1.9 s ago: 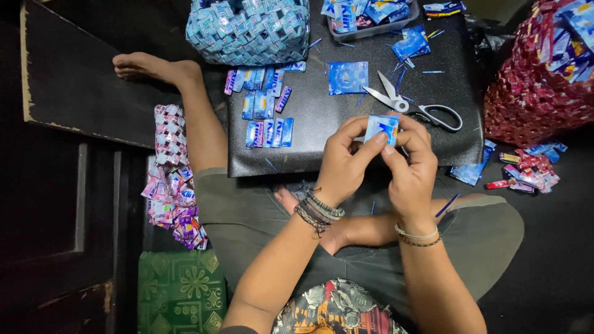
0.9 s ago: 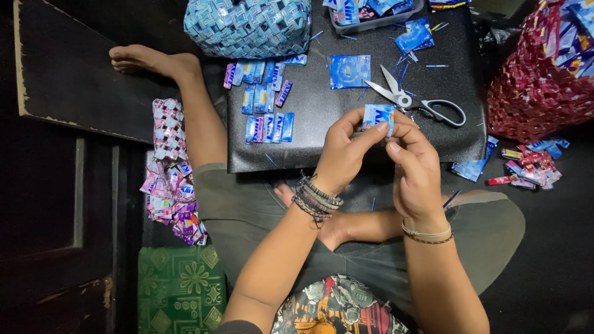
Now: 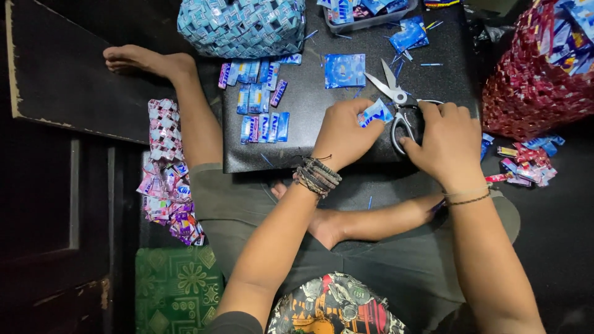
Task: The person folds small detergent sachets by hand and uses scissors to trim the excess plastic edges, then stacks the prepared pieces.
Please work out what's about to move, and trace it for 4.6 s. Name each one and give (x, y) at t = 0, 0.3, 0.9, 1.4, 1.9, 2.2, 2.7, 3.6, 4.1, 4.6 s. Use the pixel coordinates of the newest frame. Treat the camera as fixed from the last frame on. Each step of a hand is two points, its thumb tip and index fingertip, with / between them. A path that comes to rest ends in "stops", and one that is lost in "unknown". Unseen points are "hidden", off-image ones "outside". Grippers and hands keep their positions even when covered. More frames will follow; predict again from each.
small blue detergent sachet: (375, 114) (369, 115) (365, 116) (368, 121) (367, 124) (369, 125) (369, 125) (356, 117) (352, 113) (363, 113)
scissors with black and white handles: (404, 101) (406, 108) (416, 130) (402, 141) (401, 142) (402, 142) (404, 144) (415, 120) (402, 94) (407, 88)
left hand: (374, 121)/(378, 119) (368, 123)/(372, 119) (365, 126)/(367, 119) (372, 130)/(373, 119) (372, 132)/(372, 117) (372, 132)/(372, 116) (373, 133)/(373, 118) (362, 126)/(362, 117) (353, 122)/(358, 112) (352, 120)/(349, 103)
right hand: (408, 142)/(424, 106) (414, 140)/(423, 101) (409, 150)/(413, 113) (401, 174)/(403, 135) (400, 173)/(403, 138) (399, 173)/(403, 138) (400, 174)/(404, 139) (411, 148)/(429, 115) (402, 118)/(410, 94) (382, 105)/(382, 102)

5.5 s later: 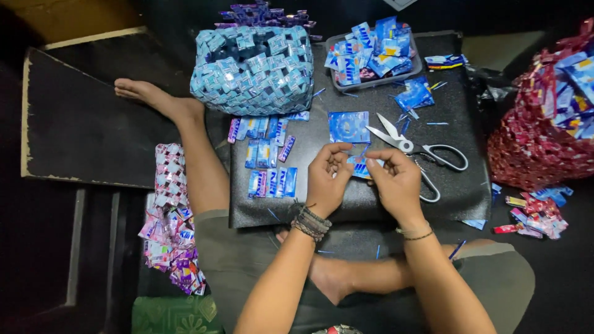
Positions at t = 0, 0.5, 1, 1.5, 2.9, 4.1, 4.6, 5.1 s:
left hand: (349, 163)/(351, 148) (350, 161)/(352, 163) (352, 159)/(357, 155) (355, 159)/(360, 153) (355, 159)/(358, 152) (349, 156)/(360, 155) (355, 162)/(358, 159) (350, 159)/(358, 160)

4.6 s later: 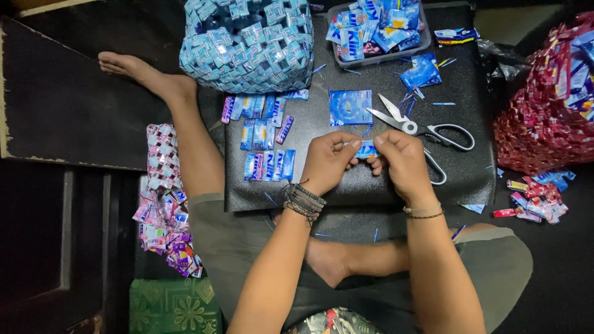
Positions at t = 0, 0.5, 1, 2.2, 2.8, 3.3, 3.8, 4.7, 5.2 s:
left hand: (357, 144)/(360, 141) (352, 140)/(359, 141) (358, 145)/(360, 144) (358, 139)/(362, 142) (359, 143)/(362, 142) (347, 135)/(361, 139) (359, 143)/(361, 143) (353, 144)/(363, 140) (358, 144)/(361, 142)
right hand: (378, 137)/(372, 148) (368, 143)/(368, 149) (368, 145)/(369, 150) (379, 139)/(376, 148) (375, 139)/(372, 148) (376, 137)/(371, 146) (378, 136)/(372, 149) (380, 132)/(374, 153) (390, 126)/(375, 146)

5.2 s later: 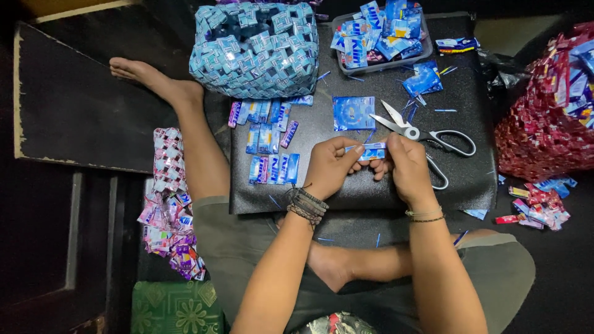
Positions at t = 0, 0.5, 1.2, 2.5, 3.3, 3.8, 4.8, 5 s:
small blue detergent sachet: (370, 151) (366, 153) (370, 156) (370, 158) (369, 161) (369, 163) (375, 163) (376, 162)
left hand: (360, 149)/(362, 146) (358, 149)/(362, 146) (360, 148)/(366, 151) (361, 156)/(368, 148) (364, 156)/(368, 151) (362, 157)/(367, 152) (365, 159)/(370, 171) (366, 161)/(371, 170)
right hand: (391, 131)/(376, 151) (377, 143)/(373, 153) (380, 138)/(376, 158) (383, 140)/(379, 152) (380, 144)/(379, 156) (374, 149)/(376, 156) (384, 141)/(382, 158) (387, 140)/(383, 156)

